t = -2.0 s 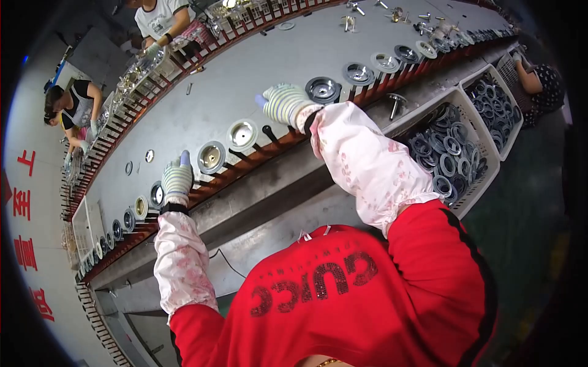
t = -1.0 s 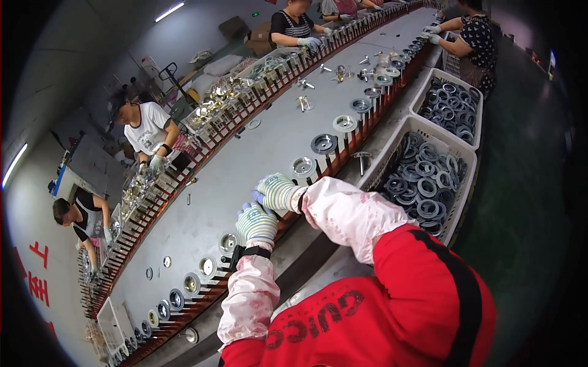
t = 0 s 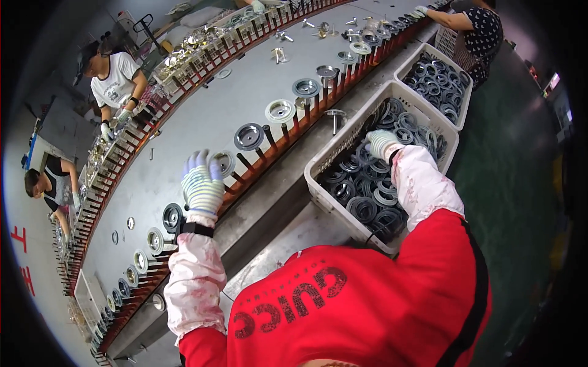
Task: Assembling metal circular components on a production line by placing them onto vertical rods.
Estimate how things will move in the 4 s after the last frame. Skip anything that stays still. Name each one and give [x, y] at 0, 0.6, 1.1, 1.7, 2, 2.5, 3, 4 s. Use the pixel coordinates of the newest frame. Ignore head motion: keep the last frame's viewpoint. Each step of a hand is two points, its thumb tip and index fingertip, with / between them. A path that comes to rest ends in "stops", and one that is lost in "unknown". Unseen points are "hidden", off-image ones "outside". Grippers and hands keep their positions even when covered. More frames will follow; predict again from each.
dark gray ring: [369, 147] [313, 75] [297, 102] [279, 111] [271, 122] [255, 148] hidden hidden
left hand: [213, 163]/[203, 153] [210, 171]/[208, 176] [197, 185]/[194, 191] [191, 178]/[181, 172] [273, 136]/[263, 117] [262, 147]/[246, 134] [250, 153]/[242, 151] [197, 175]/[194, 178]
right hand: [367, 146]/[369, 139] [313, 74]/[315, 69] [300, 112]/[292, 100] [287, 88]/[283, 76] [278, 98]/[279, 99] [253, 121]/[258, 121] [248, 144]/[253, 142] [247, 127]/[255, 126]

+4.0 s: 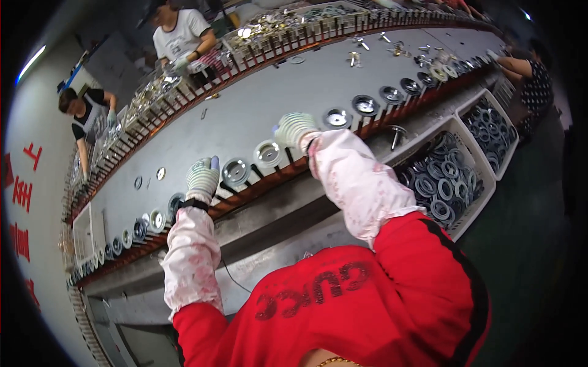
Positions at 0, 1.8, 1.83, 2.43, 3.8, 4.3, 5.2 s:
blue-gray ring: hidden hidden hidden hidden [418, 116] [357, 102] [329, 120]
left hand: [218, 159]/[215, 160] [238, 153]/[237, 151] [237, 154]/[236, 152] [201, 150]/[199, 150] [229, 153]/[222, 154] [208, 169]/[203, 171] [176, 174]/[172, 173]
right hand: [280, 127]/[289, 128] [306, 114]/[314, 114] [304, 115]/[312, 115] [316, 105]/[321, 105] [417, 113]/[418, 110] [360, 97]/[358, 93] [325, 121]/[319, 110]

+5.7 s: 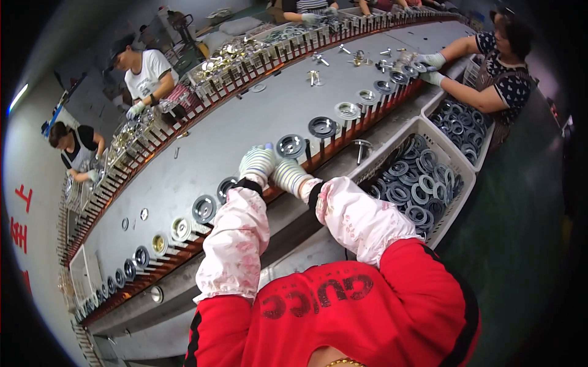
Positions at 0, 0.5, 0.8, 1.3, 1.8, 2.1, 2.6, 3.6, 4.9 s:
left hand: [264, 148]/[260, 153] [232, 169]/[230, 175] [222, 176]/[219, 186] [257, 158]/[253, 163] [223, 180]/[221, 190] [241, 171]/[239, 172] [251, 165]/[248, 173] [250, 180]/[245, 184] [225, 185]/[223, 188]
right hand: [260, 169]/[261, 166] [233, 189]/[232, 190] [232, 185]/[237, 199] [284, 132]/[288, 132] [259, 145]/[270, 146] [277, 134]/[285, 137] [258, 147]/[266, 149] [249, 168]/[257, 165] [247, 152]/[258, 151]

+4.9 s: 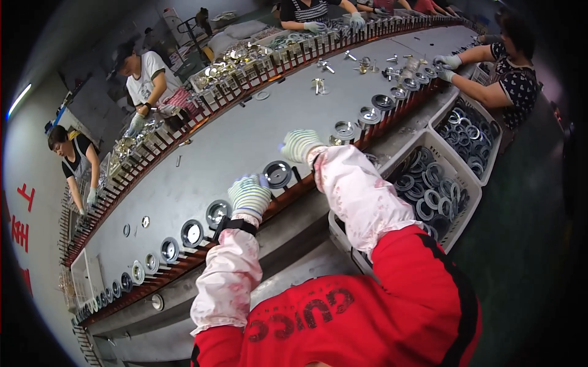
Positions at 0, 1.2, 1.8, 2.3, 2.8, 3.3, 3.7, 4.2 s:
dark gray ring: hidden hidden hidden hidden hidden [337, 201] [297, 189] hidden
left hand: [260, 175]/[255, 179] [233, 182]/[230, 183] [220, 200]/[218, 204] [279, 172]/[270, 159] [272, 176]/[260, 166] [348, 210]/[321, 168] [304, 180]/[289, 156] [245, 203]/[236, 194]
right hand: [285, 144]/[293, 144] [303, 134]/[313, 138] [273, 153]/[282, 154] [314, 143]/[317, 140] [375, 217]/[376, 206] [345, 181]/[337, 192] [324, 194]/[316, 206] [398, 184]/[401, 182]

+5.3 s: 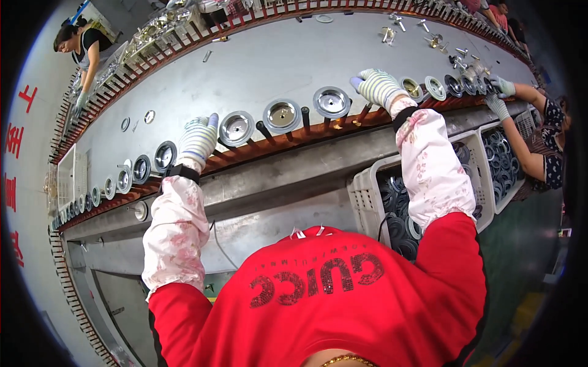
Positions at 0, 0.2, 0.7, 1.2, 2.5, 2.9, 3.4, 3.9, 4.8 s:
left hand: [212, 118]/[206, 127] [198, 117]/[194, 126] [239, 98]/[231, 107] [235, 98]/[227, 107] [234, 105]/[229, 114] [306, 100]/[299, 90] [305, 100]/[297, 105] [280, 104]/[272, 110] [334, 197]/[353, 173]
right hand: [352, 79]/[356, 79] [343, 76]/[351, 78] [364, 55]/[367, 52] [340, 70]/[348, 75] [322, 71]/[328, 68] [335, 75]/[346, 80] [322, 78]/[332, 83] [331, 75]/[342, 81] [339, 64]/[347, 65]

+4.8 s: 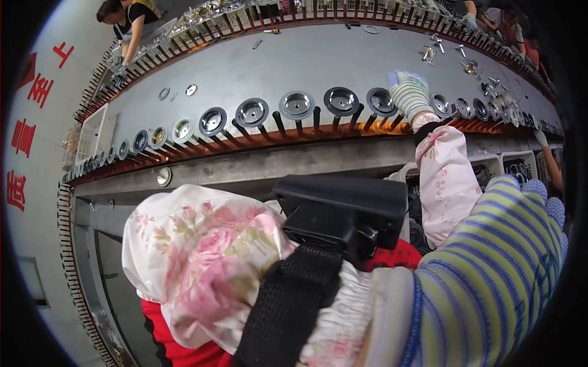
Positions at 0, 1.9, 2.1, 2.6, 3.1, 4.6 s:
dark gray ring: hidden hidden hidden hidden [378, 170] [240, 102]
left hand: [389, 178]/[406, 162] [371, 123]/[375, 105] [346, 114]/[343, 101] [312, 92]/[304, 93] [385, 187]/[388, 137] [247, 111]/[246, 103]
right hand: [388, 77]/[394, 80] [402, 141]/[387, 134] [428, 144]/[422, 148] [397, 184]/[404, 180] [365, 168]/[357, 174] [399, 122]/[400, 111]

